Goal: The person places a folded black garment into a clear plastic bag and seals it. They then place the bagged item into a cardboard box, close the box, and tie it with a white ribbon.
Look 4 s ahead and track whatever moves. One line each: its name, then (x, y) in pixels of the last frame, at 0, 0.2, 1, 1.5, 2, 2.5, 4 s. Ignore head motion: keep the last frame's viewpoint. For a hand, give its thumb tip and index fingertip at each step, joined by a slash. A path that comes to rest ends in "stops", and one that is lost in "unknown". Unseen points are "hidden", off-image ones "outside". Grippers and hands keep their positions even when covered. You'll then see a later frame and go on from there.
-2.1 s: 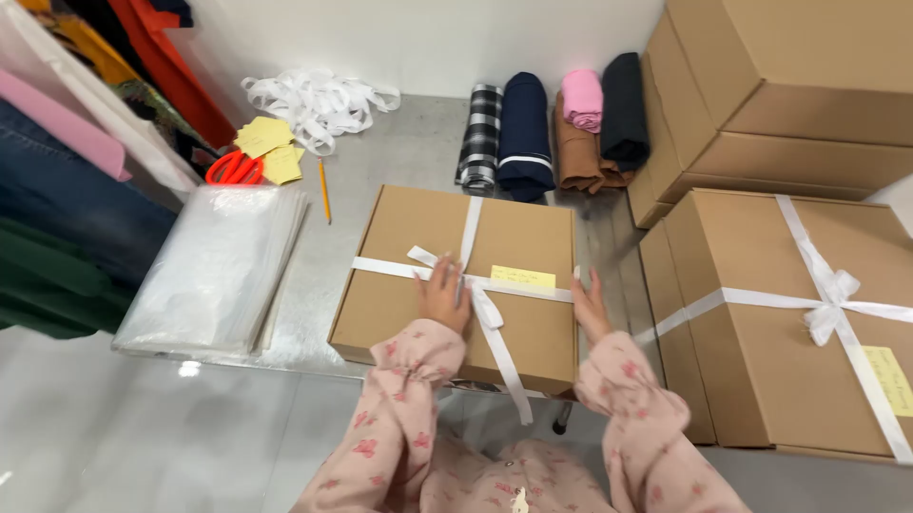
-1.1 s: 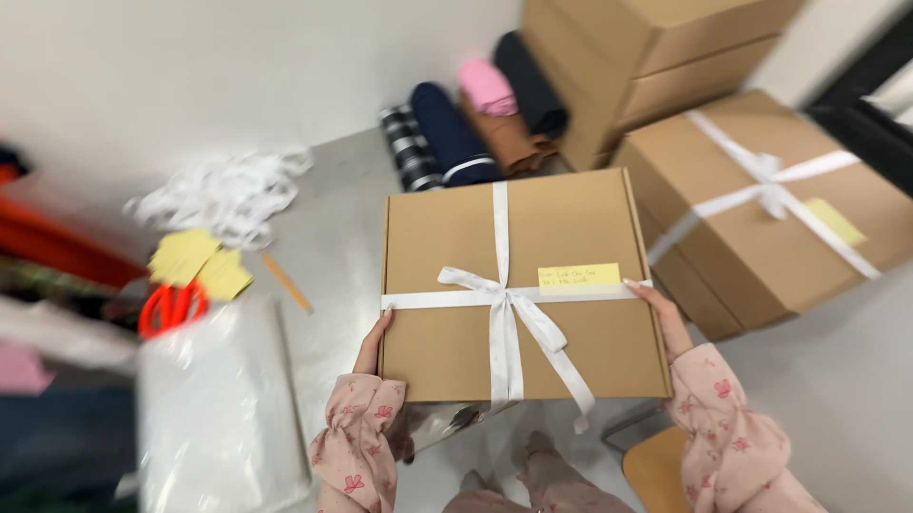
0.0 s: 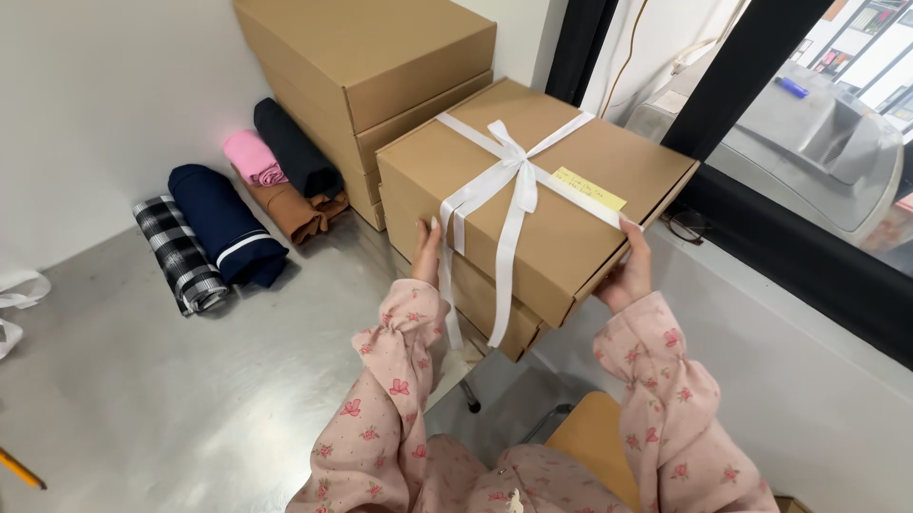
cardboard box tied with white ribbon: (531, 192) (527, 190) (526, 192) (525, 189) (507, 192) stops
left hand: (437, 217)/(418, 222) (433, 217)/(417, 219) (461, 237)/(428, 224) (460, 238)/(426, 225) (459, 250)/(423, 238) (361, 275)/(361, 256) outside
right hand: (621, 210)/(596, 238) (613, 209)/(593, 243) (602, 224)/(649, 212) (600, 233)/(647, 216) (588, 249)/(631, 217) (575, 244)/(582, 224) (65, 472)/(92, 482)

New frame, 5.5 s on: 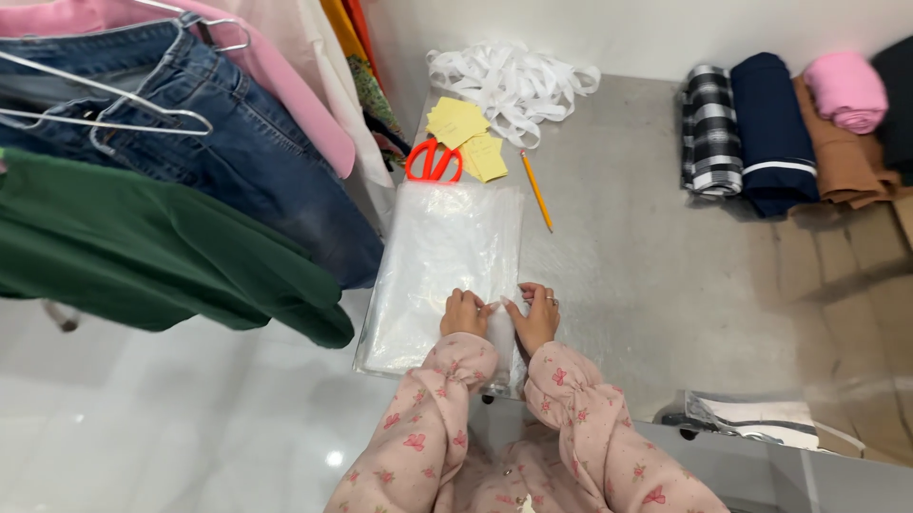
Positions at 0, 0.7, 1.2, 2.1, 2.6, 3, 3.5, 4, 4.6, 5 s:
clear plastic bag: (442, 278) (450, 265) (452, 263) (439, 262) (429, 261) (406, 253) (344, 224) (402, 259) (436, 281) (510, 283)
left hand: (494, 305)/(479, 309) (440, 260)/(400, 253) (399, 266)/(374, 271) (388, 241)/(364, 234) (364, 239)/(362, 238) (330, 253)/(342, 218) (273, 246)/(270, 202) (343, 211)/(345, 206) (406, 279)/(401, 272) (454, 280)/(453, 267)
right hand: (504, 300)/(523, 288) (493, 286)/(511, 279) (501, 281)/(511, 264) (507, 289)/(525, 270) (525, 294)/(534, 283) (521, 292)/(529, 280) (538, 292)/(549, 279) (513, 295)/(524, 275) (525, 296)/(558, 282) (606, 295)/(608, 289)

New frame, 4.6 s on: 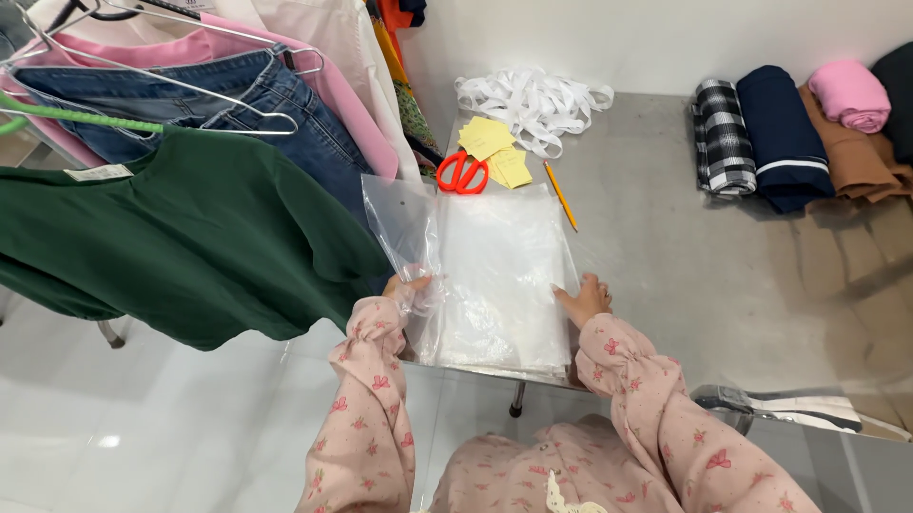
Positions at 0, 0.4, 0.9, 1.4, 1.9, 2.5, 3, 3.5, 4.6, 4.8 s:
clear plastic bag: (471, 271) (533, 265) (638, 298) (648, 313) (657, 289) (668, 278) (680, 269) (672, 280) (644, 268) (647, 272)
left hand: (441, 274)/(435, 269) (489, 265)/(487, 255) (542, 286)/(530, 282) (512, 273)/(493, 259) (749, 270)/(700, 270) (693, 197)/(691, 184) (691, 170)/(690, 186) (667, 180)/(671, 193) (600, 158)/(605, 166) (621, 173)/(609, 165)
right hand: (552, 289)/(583, 277) (630, 285)/(632, 280) (768, 314)/(776, 303) (755, 323)/(753, 313) (737, 305)/(730, 295) (728, 266)/(719, 258) (690, 176)/(686, 179) (669, 186)/(663, 196) (713, 249)/(711, 241) (706, 243)/(721, 226)

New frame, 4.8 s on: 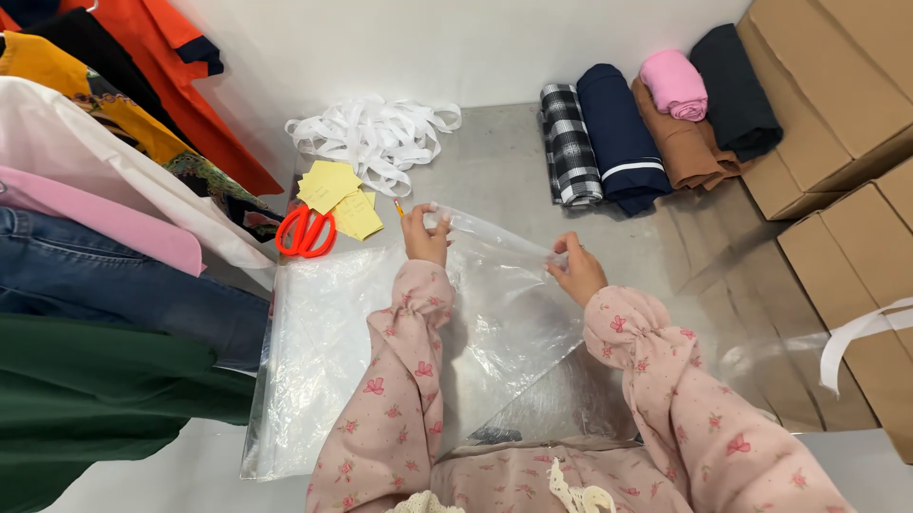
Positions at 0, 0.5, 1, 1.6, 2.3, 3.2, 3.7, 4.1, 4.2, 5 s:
clear plastic bag: (492, 313) (496, 285) (497, 275) (495, 297) (491, 298) (499, 316) (500, 318) (503, 322) (506, 323) (491, 327)
rolled black garment: (736, 90) (736, 90) (736, 90) (736, 90) (727, 76) (674, 201) (626, 252) (630, 259) (627, 264) (651, 280)
left hand: (445, 215)/(434, 208) (537, 257)/(522, 273) (527, 271)/(522, 273) (509, 255)/(506, 262) (526, 239)/(514, 261) (552, 260)/(545, 274) (559, 269)/(552, 283) (586, 281)/(568, 288) (585, 282)/(567, 289) (558, 288)/(557, 288)
right hand: (546, 270)/(556, 250) (552, 276)/(546, 262) (567, 258)/(559, 258) (664, 220)/(662, 220) (722, 124)/(775, 83) (726, 221)/(714, 198) (681, 298)/(680, 242) (664, 268)/(659, 231) (655, 281)/(647, 253) (696, 287)/(643, 264)

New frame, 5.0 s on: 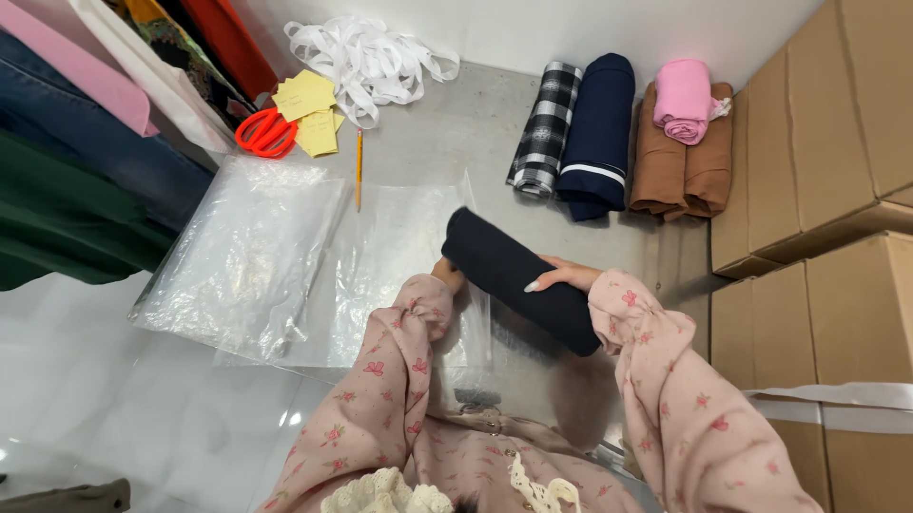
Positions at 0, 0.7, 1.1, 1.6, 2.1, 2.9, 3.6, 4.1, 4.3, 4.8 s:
clear plastic bag: (388, 278) (405, 277) (378, 265) (429, 205) (495, 259) (465, 288) (435, 304) (413, 328) (417, 324) (430, 320)
rolled black garment: (519, 281) (495, 277) (406, 256) (457, 237) (475, 309) (457, 279) (431, 256) (418, 249) (422, 238) (425, 233)
left hand: (465, 266)/(465, 266) (469, 252)/(459, 263) (466, 276)/(447, 282) (411, 260)/(376, 216) (431, 302)/(411, 288) (399, 360)/(394, 353) (386, 327)/(385, 320) (341, 298)/(340, 308) (339, 340)/(340, 338) (352, 285)/(355, 292)
right hand: (516, 293)/(506, 261) (479, 281)/(488, 262) (414, 255)/(436, 246) (466, 234)/(467, 226) (495, 293)/(496, 283) (455, 260)/(464, 273) (448, 240)/(442, 238) (422, 222)/(464, 265) (427, 209)/(464, 258) (433, 226)/(442, 240)

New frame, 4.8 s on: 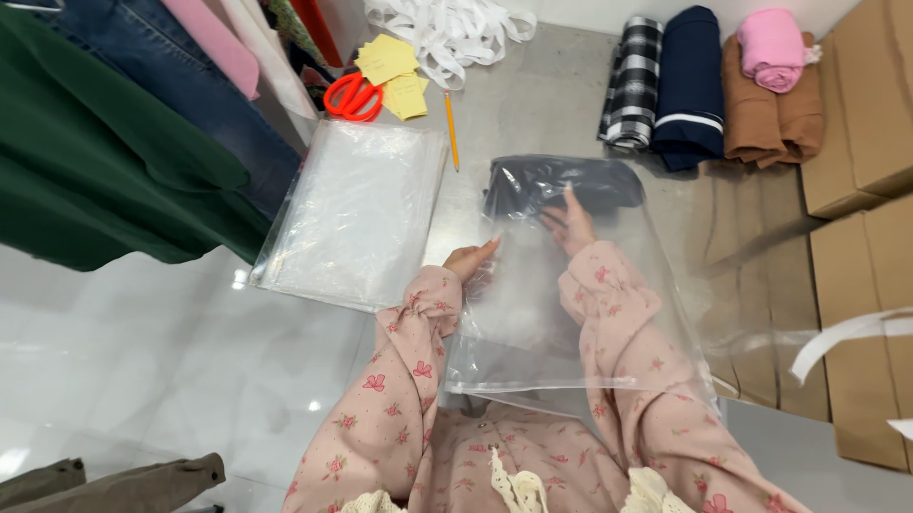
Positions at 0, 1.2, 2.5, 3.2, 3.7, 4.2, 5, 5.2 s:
clear plastic bag: (571, 274) (601, 305) (575, 322) (563, 260) (594, 240) (613, 164) (563, 231) (564, 230)
rolled black garment: (565, 187) (589, 246) (589, 246) (577, 196) (594, 232) (621, 147) (580, 206) (579, 205)
left hand: (511, 237)/(488, 251) (496, 385)/(492, 403) (428, 339)/(439, 362) (482, 236)/(481, 238) (506, 143)/(503, 152) (504, 151)/(507, 156) (511, 208)/(487, 222) (497, 218)/(492, 224)
right hand: (566, 181)/(560, 198) (512, 445)/(500, 442) (721, 405)/(679, 409) (663, 254)/(659, 260) (738, 203)/(734, 211) (736, 204)/(736, 210) (644, 226)/(649, 247) (633, 234)/(639, 240)

